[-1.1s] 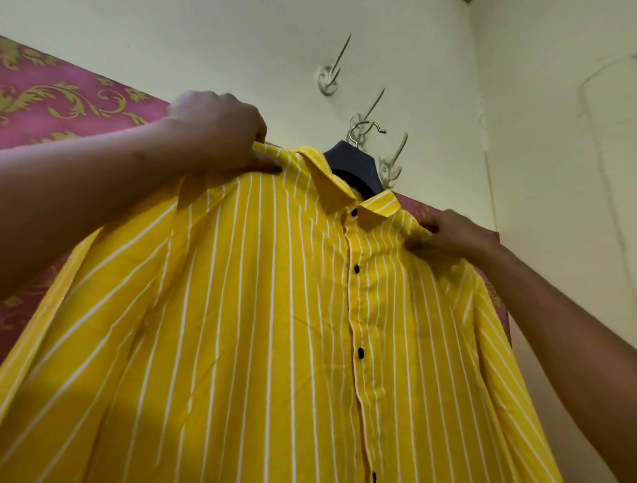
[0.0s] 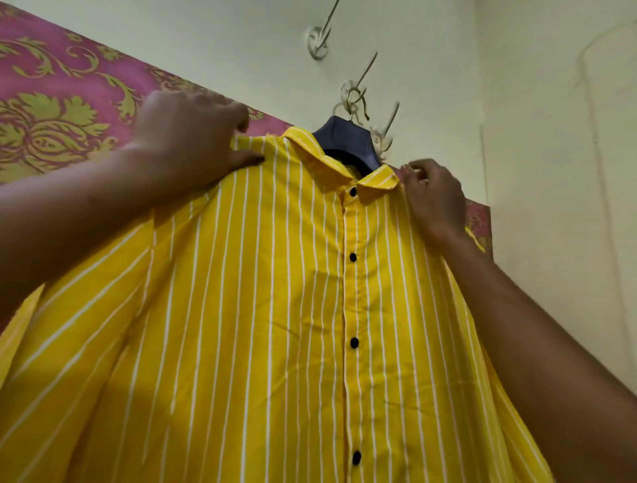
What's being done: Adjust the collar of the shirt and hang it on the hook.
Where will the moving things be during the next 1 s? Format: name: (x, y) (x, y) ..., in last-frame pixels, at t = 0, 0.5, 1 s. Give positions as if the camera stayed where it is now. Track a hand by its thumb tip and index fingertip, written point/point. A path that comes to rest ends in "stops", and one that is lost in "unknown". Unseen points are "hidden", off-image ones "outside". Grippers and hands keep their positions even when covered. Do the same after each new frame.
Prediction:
yellow striped shirt on a black hanger: (304, 334) (310, 338) (321, 376)
left hand: (268, 154)/(240, 115) (242, 181)/(244, 132) (305, 249)/(292, 201)
right hand: (406, 164)/(406, 164) (413, 211)/(414, 197) (380, 257)/(380, 223)

